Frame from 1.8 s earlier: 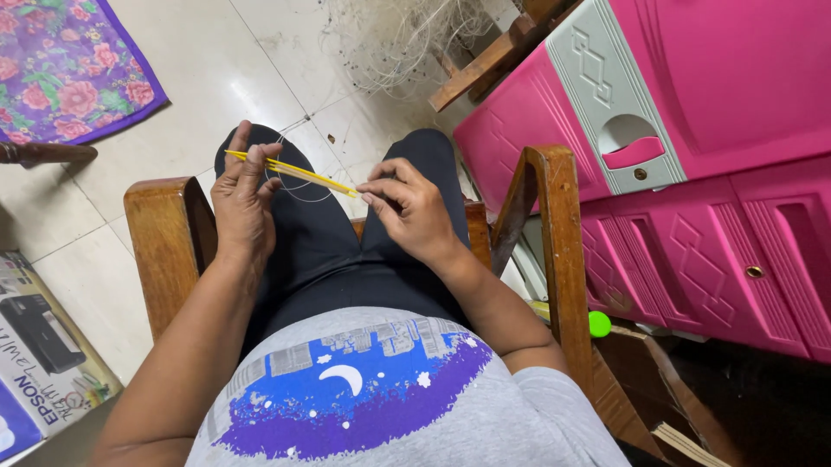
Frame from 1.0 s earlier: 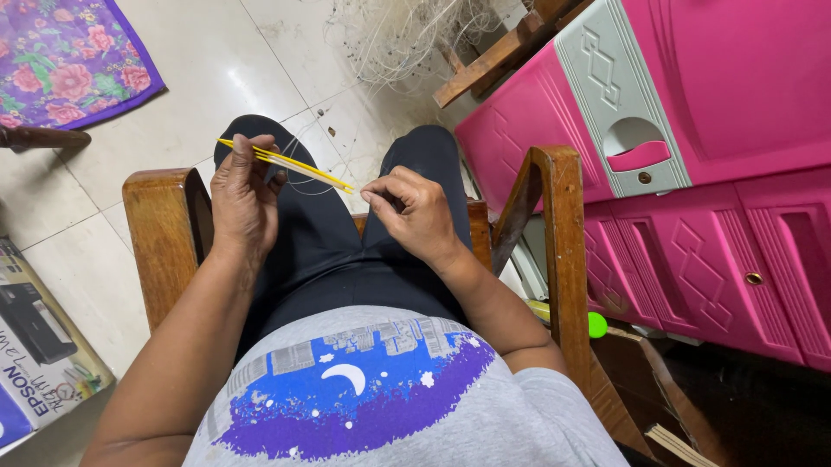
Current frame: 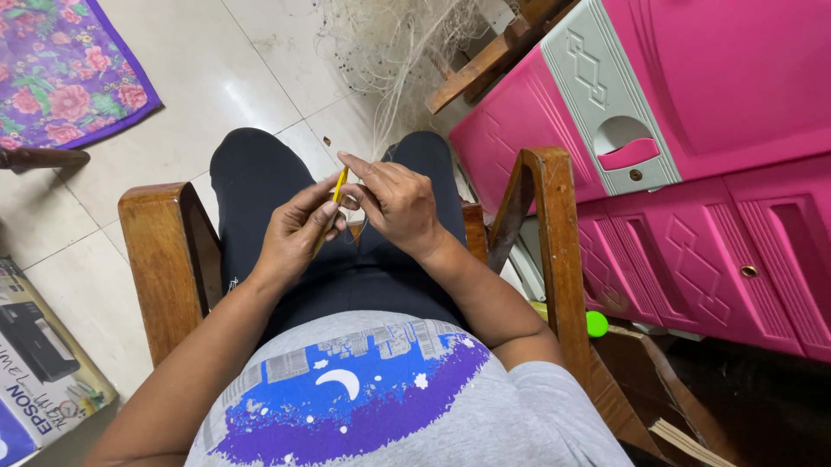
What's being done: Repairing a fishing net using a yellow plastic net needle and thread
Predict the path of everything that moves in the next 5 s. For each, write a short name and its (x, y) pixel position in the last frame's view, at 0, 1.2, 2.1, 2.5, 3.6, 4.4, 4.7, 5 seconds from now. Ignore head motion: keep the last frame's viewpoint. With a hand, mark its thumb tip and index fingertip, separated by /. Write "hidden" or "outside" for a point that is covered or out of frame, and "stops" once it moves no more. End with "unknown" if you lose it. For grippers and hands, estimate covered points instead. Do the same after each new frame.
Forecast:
yellow plastic net needle: (331, 208) (347, 208) (389, 266) (370, 266) (332, 291) (341, 256) (336, 256) (353, 237)
clear nylon fishing net: (370, 162) (336, 184) (309, 193) (313, 194) (293, 187) (275, 168) (286, 173) (290, 177)
left hand: (333, 204)/(339, 173) (340, 214)/(344, 216) (307, 184)/(319, 177) (314, 210)/(322, 196) (269, 208)/(278, 217) (291, 209)/(251, 206) (303, 221)/(262, 213) (305, 219)/(274, 209)
right hand: (342, 184)/(338, 155) (328, 222)/(327, 194) (396, 244)/(376, 251) (364, 246)/(344, 253) (323, 291)/(300, 298) (344, 233)/(338, 219) (334, 234)/(329, 220) (348, 220)/(366, 195)

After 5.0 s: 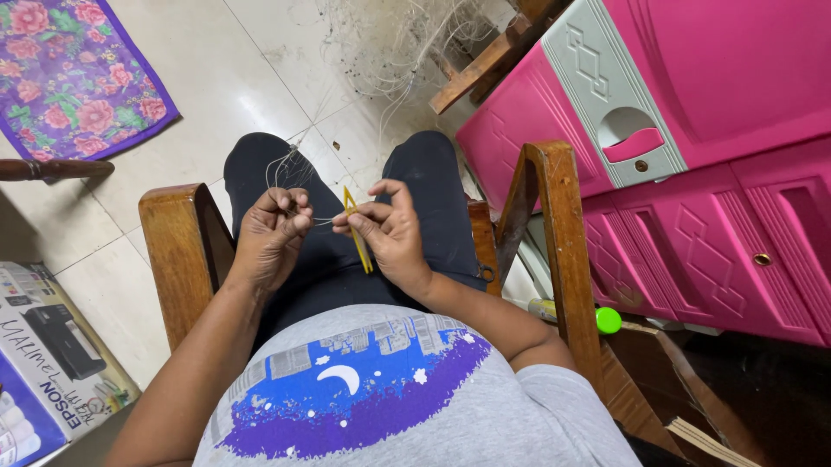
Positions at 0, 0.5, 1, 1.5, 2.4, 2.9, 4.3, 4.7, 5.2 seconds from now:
yellow plastic net needle: (357, 231) (368, 220) (381, 259) (360, 224) (324, 216) (325, 214) (324, 230) (358, 206) (376, 220)
clear nylon fishing net: (296, 175) (295, 179) (298, 187) (278, 182) (290, 197) (292, 198) (288, 201) (298, 208) (294, 193)
left hand: (311, 216)/(282, 206) (304, 216)/(276, 213) (307, 227)/(282, 223) (268, 223)/(255, 217) (287, 247)/(274, 239) (290, 251)/(276, 243) (284, 261)/(265, 259) (291, 264)/(269, 257) (271, 246)/(254, 249)
right hand: (352, 215)/(369, 190) (370, 220)/(368, 210) (365, 276)/(352, 276) (362, 229)/(355, 215) (324, 219)/(323, 206) (328, 219)/(327, 205) (327, 231)/(325, 224) (332, 213)/(328, 192) (345, 201)/(339, 208)

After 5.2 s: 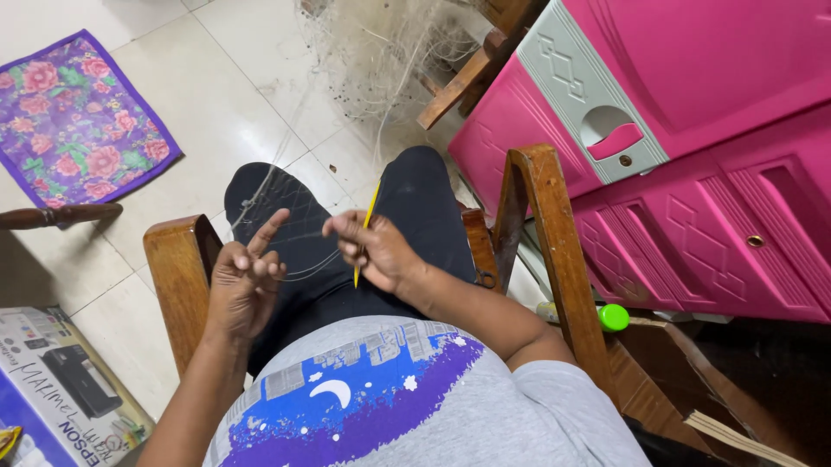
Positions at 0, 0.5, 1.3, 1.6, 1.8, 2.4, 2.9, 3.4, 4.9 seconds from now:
yellow plastic net needle: (365, 233) (350, 246) (302, 252) stops
right hand: (333, 218)/(328, 225) (332, 235)/(320, 230) (305, 252)/(297, 245) stops

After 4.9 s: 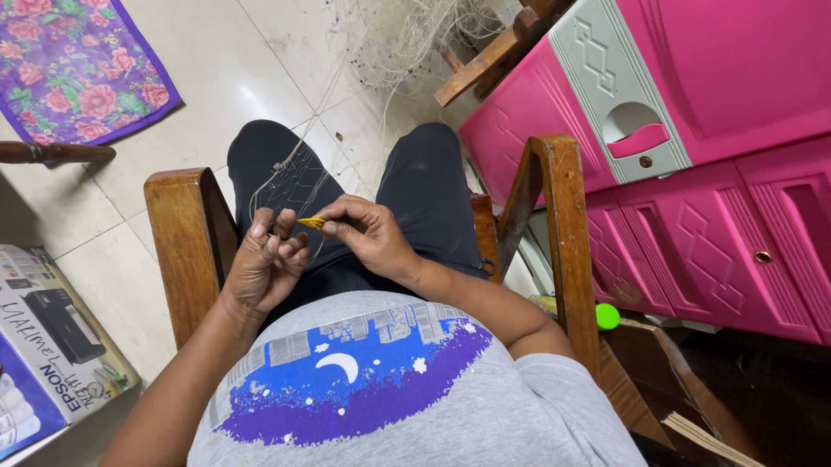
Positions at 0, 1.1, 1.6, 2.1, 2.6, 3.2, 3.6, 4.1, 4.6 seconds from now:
yellow plastic net needle: (317, 223) (301, 250) (362, 224) (405, 221) (370, 265) (344, 271) (396, 221) (457, 212) (336, 213)
clear nylon fishing net: (293, 184) (311, 192) (293, 178) (291, 183) (281, 180) (316, 201) (308, 193) (310, 191) (306, 187)
left hand: (277, 240)/(258, 236) (300, 236)/(279, 234) (292, 217)/(269, 223) (278, 223)/(255, 229) (263, 238)/(249, 229) (310, 246)/(292, 234) (303, 231)/(285, 226) (303, 226)/(285, 221) (306, 229)/(287, 216)
right hand: (321, 223)/(314, 218) (312, 249)/(311, 240) (377, 233)/(377, 230) (391, 230)/(386, 194) (363, 271)/(334, 262) (342, 268)/(307, 266) (397, 226)/(406, 221) (481, 223)/(498, 211) (342, 212)/(336, 203)

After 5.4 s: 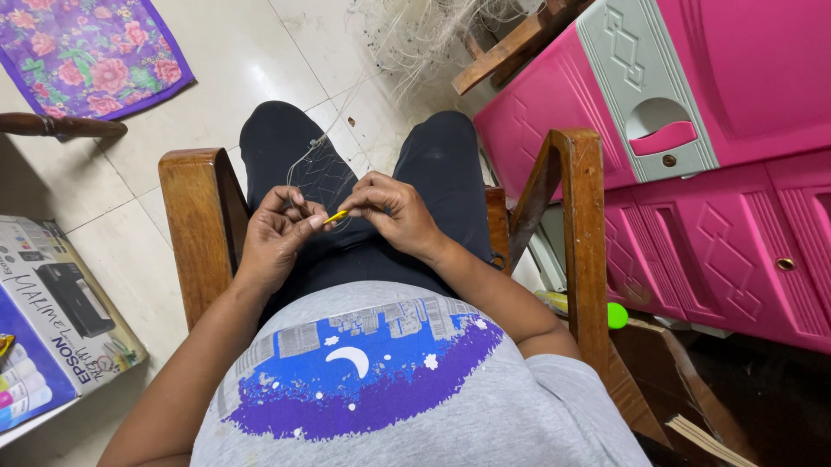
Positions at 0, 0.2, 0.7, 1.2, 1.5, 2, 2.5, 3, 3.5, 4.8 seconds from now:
yellow plastic net needle: (339, 217) (330, 227) (390, 193) (402, 271) (409, 263) (434, 255) (378, 223) (383, 195) (369, 199) (399, 235)
clear nylon fishing net: (322, 175) (330, 172) (316, 169) (302, 162) (300, 161) (317, 170) (323, 171) (322, 169) (322, 169) (336, 181)
left hand: (320, 217)/(301, 201) (329, 216)/(311, 203) (315, 203)/(293, 196) (297, 198)/(278, 192) (280, 198)/(265, 193) (311, 213)/(284, 210) (309, 199)/(308, 200) (303, 196)/(312, 196) (301, 194)/(312, 192) (314, 187)/(323, 192)
right hand: (347, 207)/(340, 207) (331, 226)/(330, 213) (392, 199)/(381, 190) (389, 268)/(374, 266) (397, 262)/(386, 263) (401, 257)/(387, 260) (368, 238)/(330, 198) (354, 191)/(353, 182) (352, 192)/(355, 188) (388, 247)/(379, 225)

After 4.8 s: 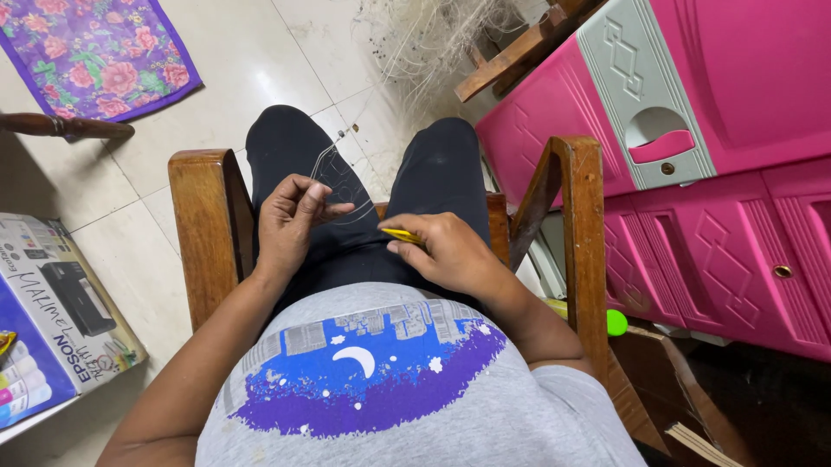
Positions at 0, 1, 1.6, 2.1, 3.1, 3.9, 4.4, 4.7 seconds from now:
yellow plastic net needle: (401, 235) (401, 274) (350, 211) (331, 221) (455, 222) (401, 277) (364, 250) (374, 215)
clear nylon fishing net: (340, 182) (317, 162) (324, 175) (333, 183) (331, 179) (332, 176) (323, 160) (324, 160)
left hand: (319, 188)/(327, 193) (302, 200)/(290, 192) (294, 227)/(304, 204) (267, 212)/(316, 210) (311, 215)/(310, 200) (314, 199)/(318, 203) (319, 203)/(296, 196) (319, 204)/(294, 197)
right hand: (391, 246)/(382, 225) (377, 290)/(362, 294) (340, 215)/(333, 202) (327, 224)/(336, 213) (452, 231)/(445, 213) (376, 289)/(367, 289) (370, 236)/(350, 232) (386, 205)/(393, 192)

